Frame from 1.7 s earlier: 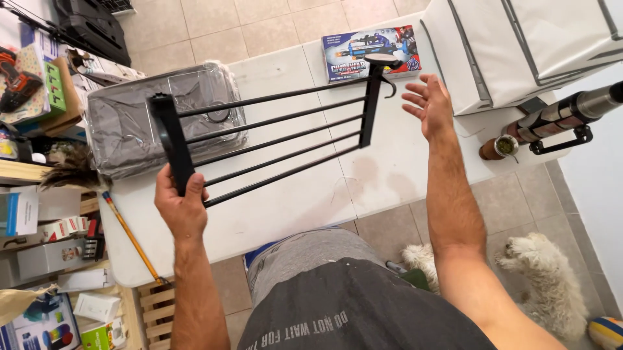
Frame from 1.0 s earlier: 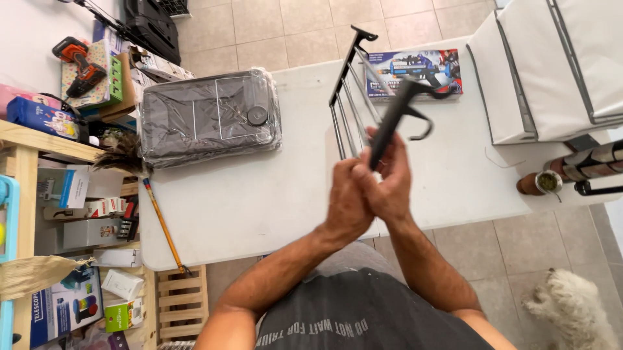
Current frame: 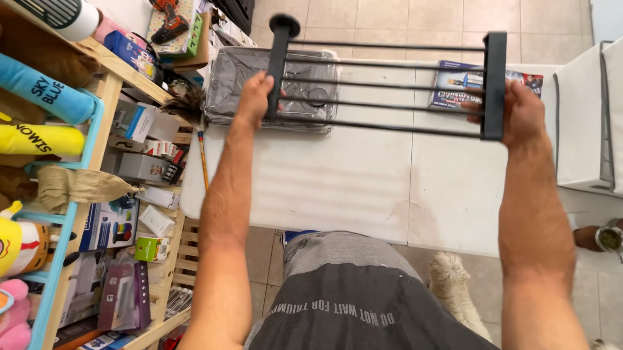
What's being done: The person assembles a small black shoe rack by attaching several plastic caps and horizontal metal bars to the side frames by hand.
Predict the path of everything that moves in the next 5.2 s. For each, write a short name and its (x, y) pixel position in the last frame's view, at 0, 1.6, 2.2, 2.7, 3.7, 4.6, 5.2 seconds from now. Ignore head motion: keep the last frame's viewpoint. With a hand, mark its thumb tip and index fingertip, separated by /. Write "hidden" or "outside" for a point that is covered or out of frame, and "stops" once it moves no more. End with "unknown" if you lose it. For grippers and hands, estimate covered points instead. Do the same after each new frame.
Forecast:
black rack with metal bars: (385, 87) outside (351, 192) (327, 177) (289, 170) (291, 169) (298, 170)
round black plastic cap: (284, 24) hidden (270, 175) (330, 112) stops
left hand: (269, 76)/(277, 73) outside (247, 170)/(261, 162) (191, 152)/(211, 160) (166, 131)/(188, 143) stops
right hand: (513, 81)/(481, 81) outside (448, 189)/(456, 191) (451, 188)/(453, 198) (405, 193)/(407, 202) (409, 192)/(412, 200) (410, 191)/(415, 200)

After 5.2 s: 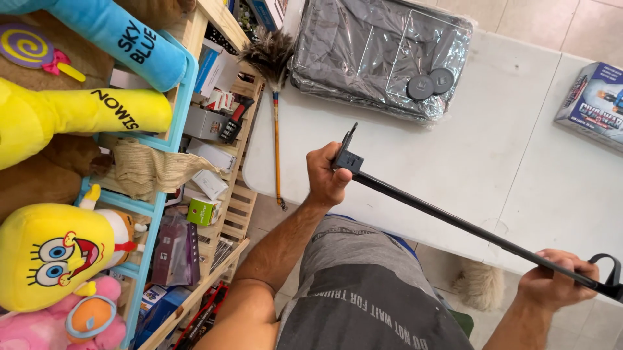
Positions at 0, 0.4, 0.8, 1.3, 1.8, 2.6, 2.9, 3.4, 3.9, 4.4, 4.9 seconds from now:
black rack with metal bars: (462, 224) (461, 225) (459, 224) (460, 223) (423, 209) (407, 201) (429, 209) (445, 243) (438, 247) (430, 229) (429, 211)
round black plastic cap: (420, 87) (420, 87) (420, 87) (420, 87) (420, 87) (409, 91) (422, 74) (412, 108) (389, 133) (396, 160) (405, 167)
left hand: (347, 174)/(334, 170) (346, 173)/(333, 169) (347, 173)/(334, 169) (347, 171)/(336, 167) (337, 148)/(346, 155) (321, 164)/(329, 181) (344, 157)/(352, 170) (375, 165)/(382, 185) (370, 171)/(378, 191) (380, 206)/(380, 213) (386, 208)/(379, 210)
right hand: (566, 259)/(566, 269) (564, 261)/(565, 271) (565, 261)/(564, 272) (562, 262)/(565, 271) (519, 223)/(520, 228) (410, 100)/(419, 76) (432, 67)/(426, 69) (430, 102)/(409, 114) (403, 145)/(383, 140) (424, 193)/(387, 158) (426, 211)/(393, 155)

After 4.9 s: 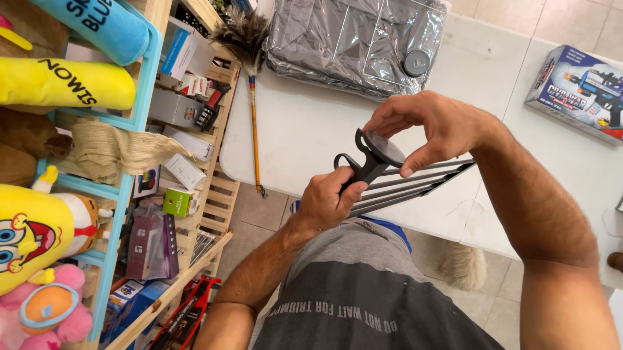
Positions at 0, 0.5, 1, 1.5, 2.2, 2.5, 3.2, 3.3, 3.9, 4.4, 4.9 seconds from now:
black rack with metal bars: (404, 185) (382, 172) (387, 167) (391, 170) (413, 149) (394, 151) (398, 175) (408, 179) (417, 202) (424, 207) (394, 157)
round black plastic cap: (384, 149) (393, 160) (395, 142) (401, 147) (427, 173) (427, 171) (431, 162) (432, 153) (413, 124) (406, 117) (294, 57)
left hand: (361, 184)/(355, 187) (368, 175)/(357, 176) (368, 176)/(359, 178) (362, 185)/(352, 185) (382, 206)/(376, 189) (390, 207)/(381, 190) (395, 190)/(383, 182) (397, 183)/(384, 179) (390, 151)/(381, 168) (384, 146)/(381, 170) (283, 87)/(298, 105)
right hand: (400, 181)/(366, 127) (417, 188)/(385, 131) (421, 165)/(404, 136) (412, 179)/(408, 142) (443, 215)/(432, 166) (442, 216)/(437, 166) (441, 201)/(439, 156) (439, 194)/(435, 149) (397, 146)/(409, 116) (391, 141)/(401, 113) (556, 158)/(565, 160)

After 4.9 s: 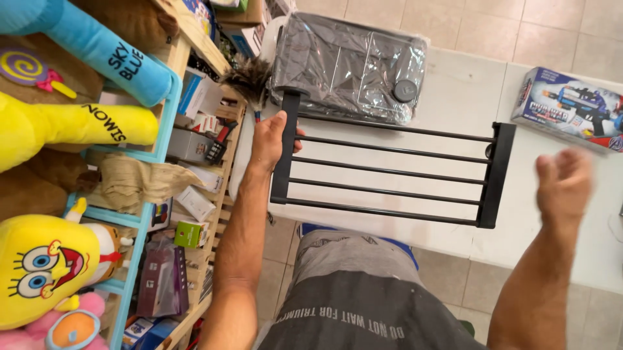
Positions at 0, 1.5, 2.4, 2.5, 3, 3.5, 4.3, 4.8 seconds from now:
black rack with metal bars: (389, 170) (381, 205) stops
round black plastic cap: (292, 90) (302, 157) (326, 150) stops
round black plastic cap: (405, 90) (416, 88) (465, 121) (469, 133) (442, 183) (441, 194) (439, 165) (435, 172)
left hand: (284, 112)/(298, 128) (408, 103)/(405, 80) (456, 153)/(452, 120) (460, 167)/(456, 130) (446, 214)/(449, 180) (438, 222)/(465, 184) (418, 165)/(431, 133) (423, 163)/(430, 146)
right hand: (535, 157)/(543, 159) (449, 200)/(448, 215) (459, 177)/(471, 164) (457, 171)/(466, 142) (452, 192)/(435, 153) (453, 203)/(436, 160) (443, 168)/(457, 148) (439, 175)/(458, 151)

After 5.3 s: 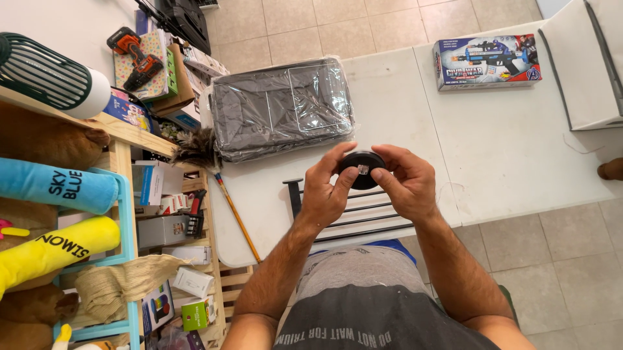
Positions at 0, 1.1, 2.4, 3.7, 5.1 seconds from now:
round black plastic cap: (362, 169) (358, 165) (352, 172) (357, 157) (363, 167)
left hand: (355, 167)/(354, 145) (332, 164)/(371, 161) (342, 155)/(372, 164) (354, 163)/(359, 136) (374, 193)/(355, 142)
right hand: (374, 170)/(375, 148) (365, 162)/(373, 144) (359, 161)/(362, 164) (361, 161)/(364, 140) (360, 182)/(360, 144)

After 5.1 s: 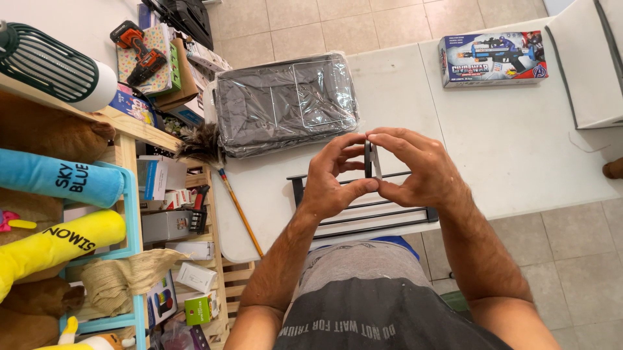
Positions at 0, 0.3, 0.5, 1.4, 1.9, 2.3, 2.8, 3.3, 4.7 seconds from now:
round black plastic cap: (370, 160) (361, 158) (365, 162) (369, 158) (372, 165) (370, 162) (362, 169) (360, 172) (367, 165)
left hand: (380, 186)/(363, 135) (373, 188)/(354, 134) (376, 189)/(363, 145) (381, 182)/(371, 142) (388, 187)/(369, 137) (383, 187)/(369, 138) (345, 171)/(378, 172) (339, 173)/(370, 177) (375, 192)/(358, 138)
right hand: (367, 175)/(368, 137) (370, 182)/(376, 130) (379, 180)/(377, 138) (375, 164)/(368, 157) (399, 157)/(386, 136) (387, 170)/(378, 132) (380, 151)/(378, 148) (376, 164)/(379, 158) (373, 186)/(379, 146)

